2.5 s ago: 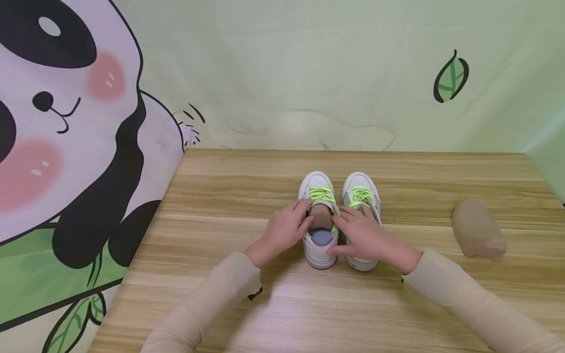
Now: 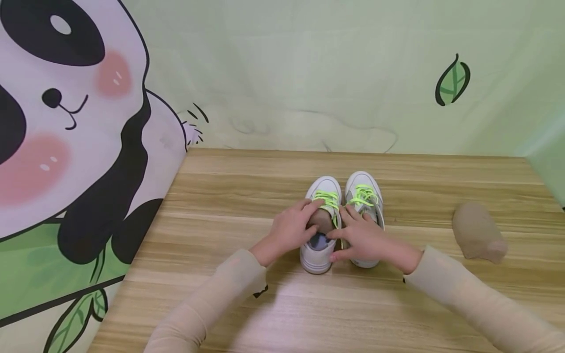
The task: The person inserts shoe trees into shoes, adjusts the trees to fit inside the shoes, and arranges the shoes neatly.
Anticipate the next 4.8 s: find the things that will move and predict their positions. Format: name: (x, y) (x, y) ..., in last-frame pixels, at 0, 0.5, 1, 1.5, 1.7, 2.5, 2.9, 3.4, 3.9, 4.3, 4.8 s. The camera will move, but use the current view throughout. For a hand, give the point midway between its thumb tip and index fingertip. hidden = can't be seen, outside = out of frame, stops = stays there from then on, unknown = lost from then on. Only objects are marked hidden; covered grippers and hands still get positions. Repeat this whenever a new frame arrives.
white sneaker with neon green laces: (320, 225) (320, 225) (321, 225) (321, 224) (320, 224) (322, 225) (321, 224) (321, 224) (316, 219) (308, 214) (301, 211)
brown cardboard shoe tree: (321, 222) (322, 224) (323, 224) (323, 224) (322, 224) (325, 224) (322, 222) (320, 222) (315, 216) (306, 210) (301, 207)
left hand: (315, 211) (317, 213) (317, 214) (315, 213) (312, 213) (317, 213) (316, 209) (307, 211) (303, 206) (295, 206) (288, 202)
right hand: (322, 242) (324, 241) (327, 240) (329, 239) (330, 240) (327, 231) (327, 228) (330, 225) (320, 221) (313, 214) (307, 210)

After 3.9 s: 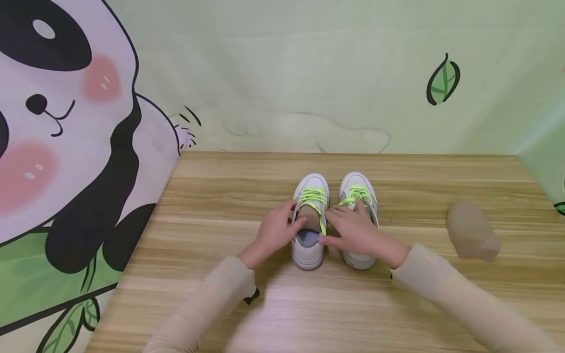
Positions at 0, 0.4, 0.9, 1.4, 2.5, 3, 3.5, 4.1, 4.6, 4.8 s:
white sneaker with neon green laces: (310, 222) (302, 216) (295, 213) stops
brown cardboard shoe tree: (308, 219) (300, 212) (294, 209) stops
left hand: (297, 208) (290, 208) (283, 204) (281, 202) (297, 205) (315, 214) (327, 215) (341, 214) (346, 214) (347, 215)
right hand: (315, 222) (308, 216) (301, 212) (310, 211) (384, 206) (395, 210) (410, 210) (425, 210) (431, 212) (432, 214)

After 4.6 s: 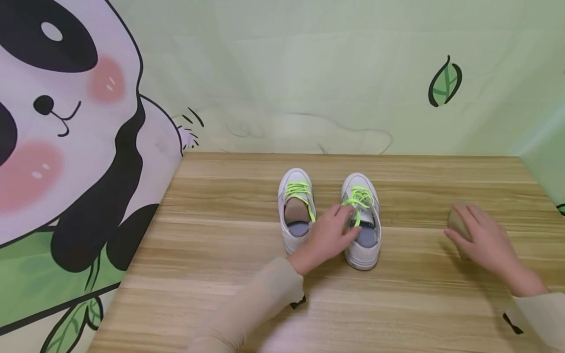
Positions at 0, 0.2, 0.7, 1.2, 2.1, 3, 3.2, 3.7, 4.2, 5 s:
right hand: (433, 213) (434, 215) (436, 217) (434, 220) (445, 225) (446, 233) stops

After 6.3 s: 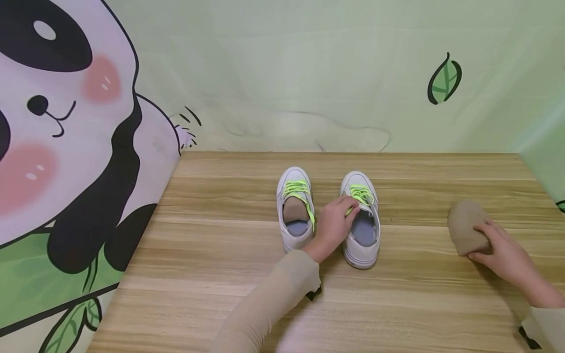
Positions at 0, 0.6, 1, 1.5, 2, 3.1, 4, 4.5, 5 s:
brown cardboard shoe tree: (471, 227) (471, 229) (469, 230) (460, 223) (444, 214) (386, 238) (376, 238) (371, 237) (369, 235)
right hand: (452, 234) (450, 233) (450, 233) (443, 228) (429, 222) (381, 244) (370, 237) (362, 235) (360, 234)

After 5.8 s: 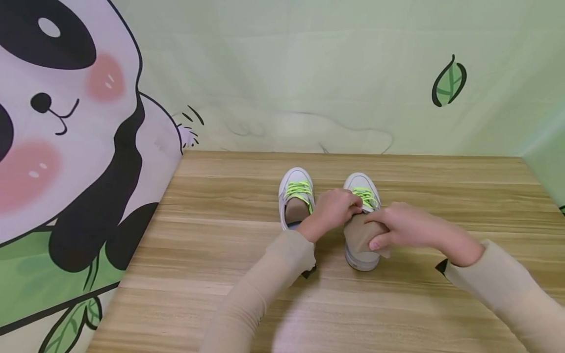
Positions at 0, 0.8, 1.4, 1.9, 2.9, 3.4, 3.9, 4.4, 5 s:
brown cardboard shoe tree: (367, 234) (366, 235) (366, 236) (367, 234) (366, 228) (366, 228) (363, 225) stops
right hand: (357, 233) (354, 237) (355, 235) (359, 231) (356, 222) (363, 221) (359, 217) stops

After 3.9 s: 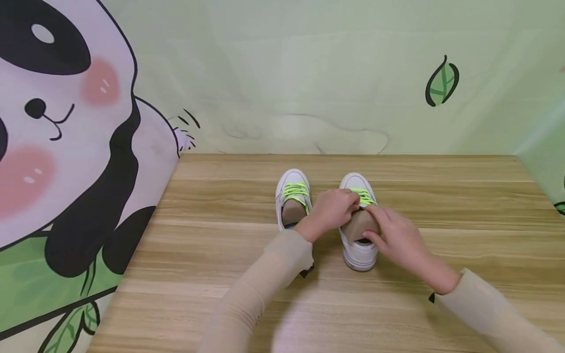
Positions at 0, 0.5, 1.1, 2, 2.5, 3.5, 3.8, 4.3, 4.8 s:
right hand: (356, 218) (354, 214) (355, 215) (354, 213) (352, 215) (341, 222) (351, 211) stops

